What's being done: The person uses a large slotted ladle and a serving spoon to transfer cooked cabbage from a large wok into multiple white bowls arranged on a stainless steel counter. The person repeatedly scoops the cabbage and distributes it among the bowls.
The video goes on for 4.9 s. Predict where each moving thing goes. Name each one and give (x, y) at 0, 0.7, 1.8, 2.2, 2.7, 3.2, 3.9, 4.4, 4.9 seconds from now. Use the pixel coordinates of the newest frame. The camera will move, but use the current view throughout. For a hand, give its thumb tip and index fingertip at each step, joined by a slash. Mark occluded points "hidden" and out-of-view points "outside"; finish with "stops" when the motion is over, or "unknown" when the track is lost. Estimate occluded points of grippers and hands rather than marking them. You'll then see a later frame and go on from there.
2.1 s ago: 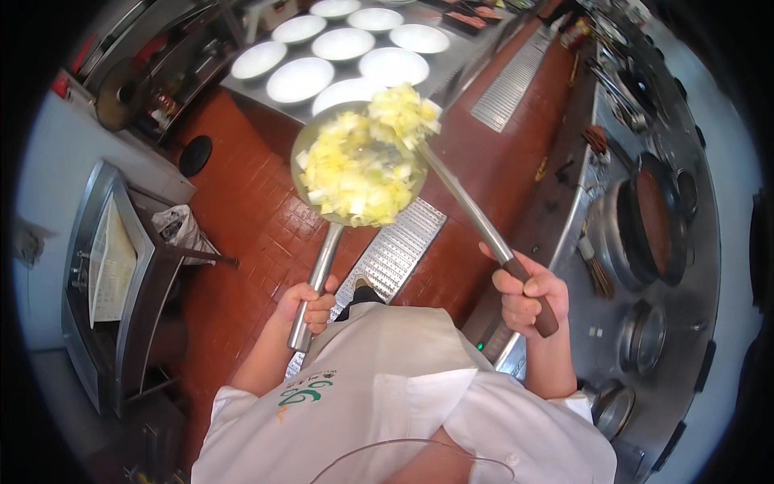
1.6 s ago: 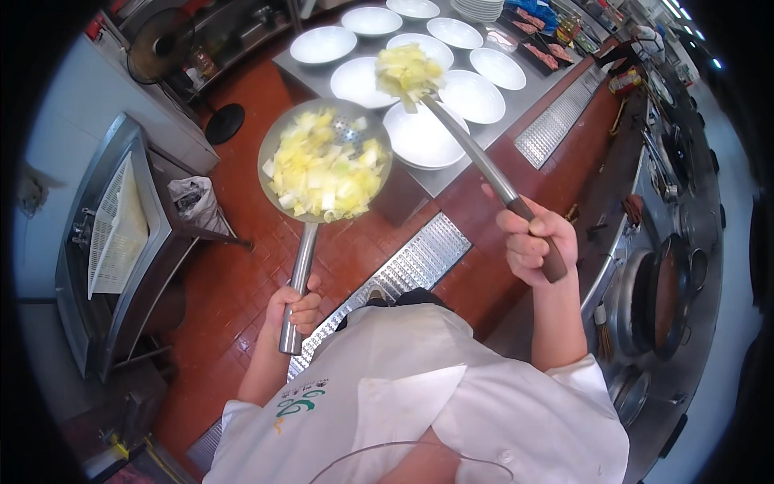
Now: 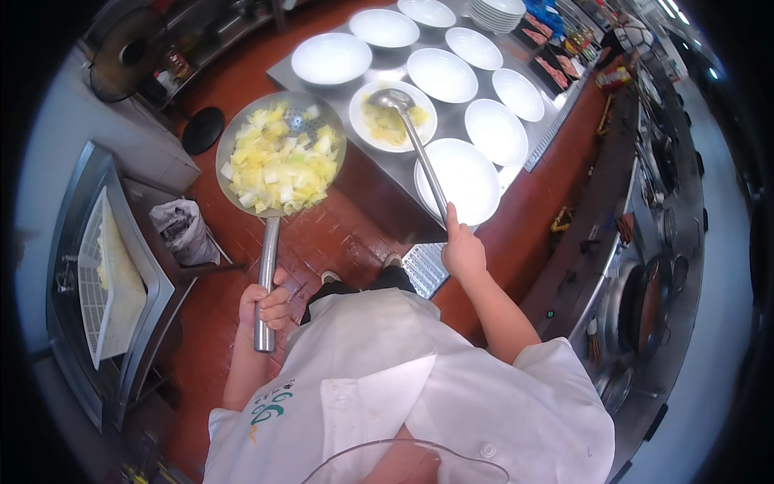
large perforated steel skimmer: (278, 179) (266, 213) (243, 235) (250, 253) (258, 245) (267, 229) (277, 199) (276, 201) (256, 209)
long steel ladle with wooden grip: (416, 145) (414, 180) (314, 199) (303, 268) (308, 265) (313, 226) (369, 135) (368, 128) (343, 196)
left hand: (261, 292)/(273, 282) (242, 321)/(255, 311) (232, 336)/(240, 328) (237, 325)/(244, 321) (240, 328)/(250, 324) (255, 317)/(265, 310) (266, 304)/(280, 293) (270, 306)/(282, 293) (268, 281)/(277, 270)
right hand: (455, 245)/(456, 205) (426, 285)/(438, 246) (370, 322)/(362, 270) (366, 334)/(338, 310) (383, 327)/(345, 311) (418, 280)/(363, 272) (405, 201)/(394, 182) (408, 205)/(407, 170) (493, 258)/(441, 215)

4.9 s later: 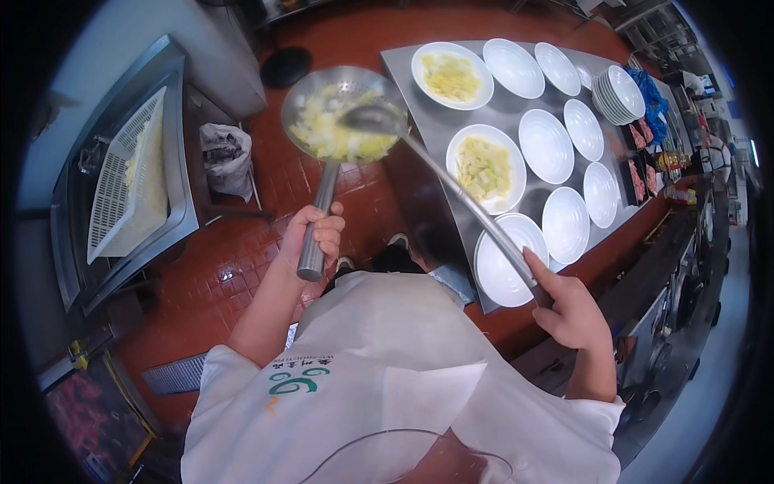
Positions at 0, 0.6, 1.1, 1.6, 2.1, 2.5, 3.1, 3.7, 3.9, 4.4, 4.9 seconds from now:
large perforated steel skimmer: (340, 136) (334, 97) (339, 134) (368, 119) (406, 99) (382, 105) (374, 116) (379, 134) (417, 128) (551, 133) (526, 123)
long steel ladle with wooden grip: (439, 171) (432, 127) (401, 167) (462, 141) (556, 110) (542, 105) (517, 97) (461, 137) (451, 154) (561, 191) (587, 201)
left hand: (319, 214)/(334, 207) (359, 224)/(360, 209) (334, 237)/(343, 227) (338, 222)/(355, 212) (355, 205)/(377, 196) (342, 213)/(363, 201) (338, 222)/(354, 212) (332, 233)/(350, 227) (359, 218)/(377, 214) (482, 198)/(487, 195) (467, 165)/(480, 170)
right hand: (541, 308)/(523, 245) (450, 278)/(454, 216) (485, 279)/(441, 241) (552, 267)/(500, 219) (553, 173)/(548, 154) (532, 166)/(545, 147) (530, 207)/(530, 163) (468, 273)/(485, 222) (464, 288)/(478, 236) (520, 287)/(531, 248) (579, 296)/(570, 255)

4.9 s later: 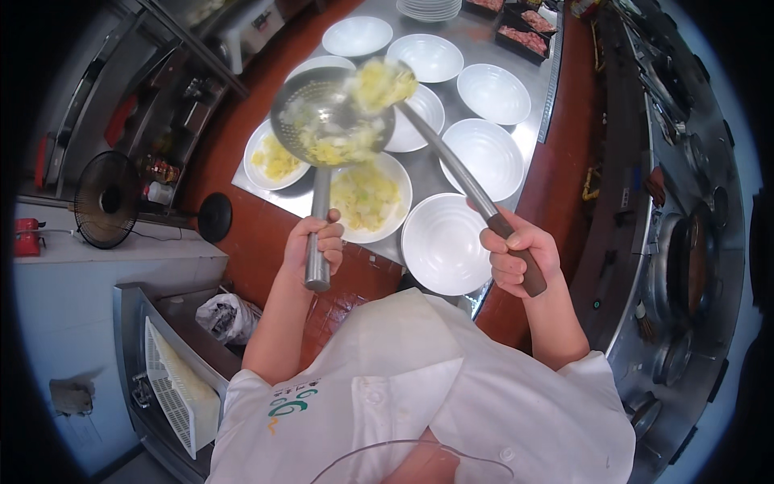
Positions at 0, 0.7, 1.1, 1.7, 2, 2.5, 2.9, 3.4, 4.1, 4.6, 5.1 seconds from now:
large perforated steel skimmer: (330, 136) (319, 141) (345, 118) (304, 109) (255, 117) (263, 108) (256, 93) (205, 136) (222, 157) (208, 164) (193, 159)
long steel ladle with wooden grip: (435, 142) (432, 137) (424, 153) (449, 150) (437, 154) (300, 101) (364, 100) (331, 125) (322, 158) (288, 163) (321, 178)
left hand: (320, 223)/(334, 214) (316, 227)/(325, 219) (343, 195)/(350, 189) (293, 198)/(306, 190) (247, 219)/(263, 201) (256, 180)/(267, 172) (267, 150)/(271, 148) (223, 210)/(229, 201) (255, 224)/(255, 217) (248, 237)/(244, 232) (232, 237)/(230, 228)
right hand: (511, 241)/(472, 204) (483, 250)/(479, 204) (502, 234)/(479, 200) (505, 251)/(496, 209) (486, 262)/(482, 218) (379, 147)/(356, 119) (447, 144)/(416, 119) (419, 189)/(397, 157) (420, 193)/(388, 172) (381, 195)/(350, 170) (411, 239)/(381, 204)

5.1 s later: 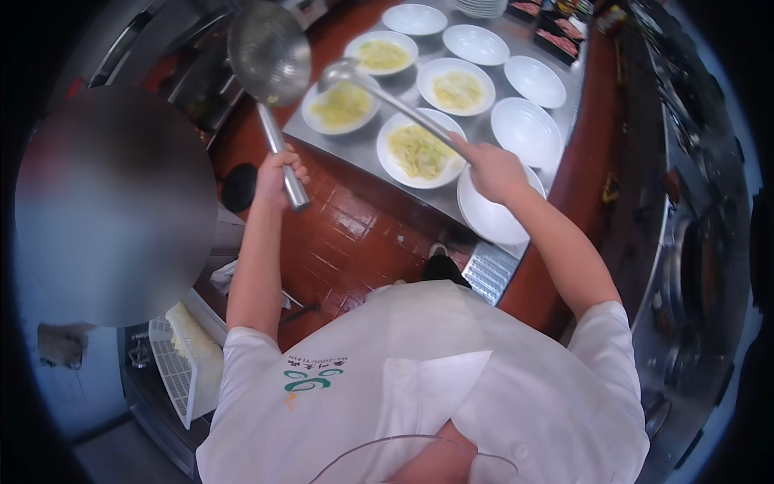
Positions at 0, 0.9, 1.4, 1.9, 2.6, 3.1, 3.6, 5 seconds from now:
large perforated steel skimmer: (269, 73) (556, 273) (653, 467) (640, 470) (616, 478) outside outside (615, 482)
long steel ladle with wooden grip: (398, 105) (651, 426) outside outside outside outside outside outside
left hand: (293, 155)/(291, 148) (510, 303)/(536, 294) (630, 453)/(631, 449) (640, 452)/(640, 450) (616, 470)/(611, 468) outside outside (600, 471)/(596, 470)
right hand: (477, 172)/(453, 136) (567, 470)/(597, 442) outside outside outside outside outside outside

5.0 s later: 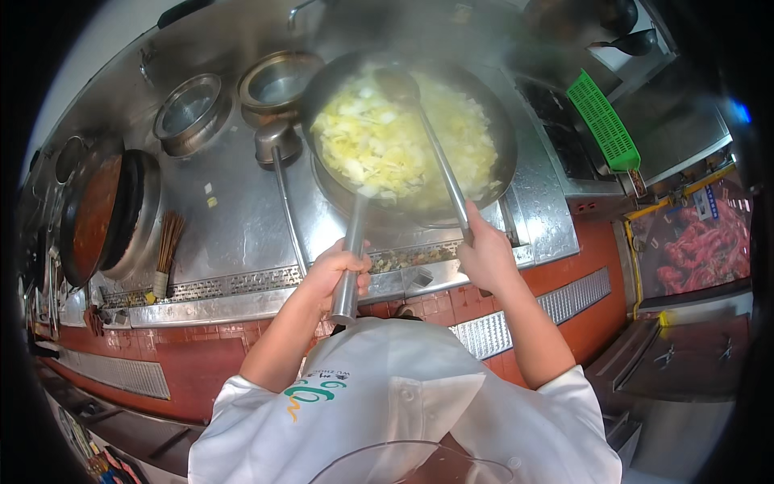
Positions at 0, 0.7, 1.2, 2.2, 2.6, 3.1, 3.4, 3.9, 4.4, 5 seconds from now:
large perforated steel skimmer: (368, 160) (373, 175) (383, 173) (374, 170) (368, 173) (378, 177) (385, 178) (302, 152) (176, 253) (160, 267)
long steel ladle with wooden grip: (433, 143) (430, 163) (446, 190) (448, 173) (429, 150) (411, 178) (457, 173) (502, 137) (277, 199) (178, 267)
left hand: (359, 263)/(365, 240) (362, 266)/(371, 246) (361, 269)/(370, 248) (375, 264)/(381, 243) (377, 264)/(382, 245) (377, 271)/(384, 252) (367, 273)/(381, 253) (290, 275)/(316, 237) (201, 328)/(207, 306) (188, 341)/(188, 319)
right hand: (468, 249)/(471, 204) (532, 252)/(510, 214) (478, 302)/(484, 255) (484, 321)/(479, 256) (490, 265)/(484, 212) (535, 265)/(503, 232) (548, 292)/(533, 247) (494, 293)/(507, 242) (356, 310)/(340, 258) (210, 307)/(206, 283)

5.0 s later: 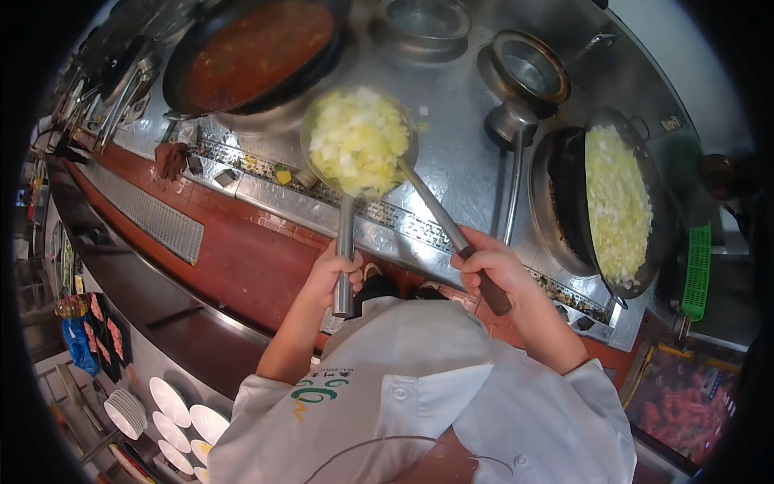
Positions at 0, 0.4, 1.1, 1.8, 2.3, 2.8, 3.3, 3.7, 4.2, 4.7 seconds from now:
large perforated steel skimmer: (357, 163) (371, 175) (349, 231) (337, 226) (282, 258) (264, 267) (254, 269) (235, 252) (255, 268) (226, 256)
long steel ladle with wooden grip: (423, 194) (458, 191) (440, 198) (350, 209) (258, 344) (237, 361) (215, 272) (281, 208) (286, 237) (247, 209)
left hand: (352, 268)/(357, 239) (356, 279)/(367, 253) (389, 316)/(385, 288) (399, 273)/(382, 260) (359, 296)/(343, 284) (344, 306)/(329, 292) (332, 317)/(317, 300) (328, 309)/(306, 294) (333, 323)/(315, 307) (298, 311)/(285, 292)
right hand: (467, 272)/(445, 232) (509, 295)/(492, 246) (537, 270)/(504, 231) (462, 176)/(408, 177) (344, 296)/(299, 298) (312, 302)/(270, 319) (351, 252)/(295, 239) (372, 220)/(330, 200) (365, 243)/(330, 235) (323, 185)/(295, 193)

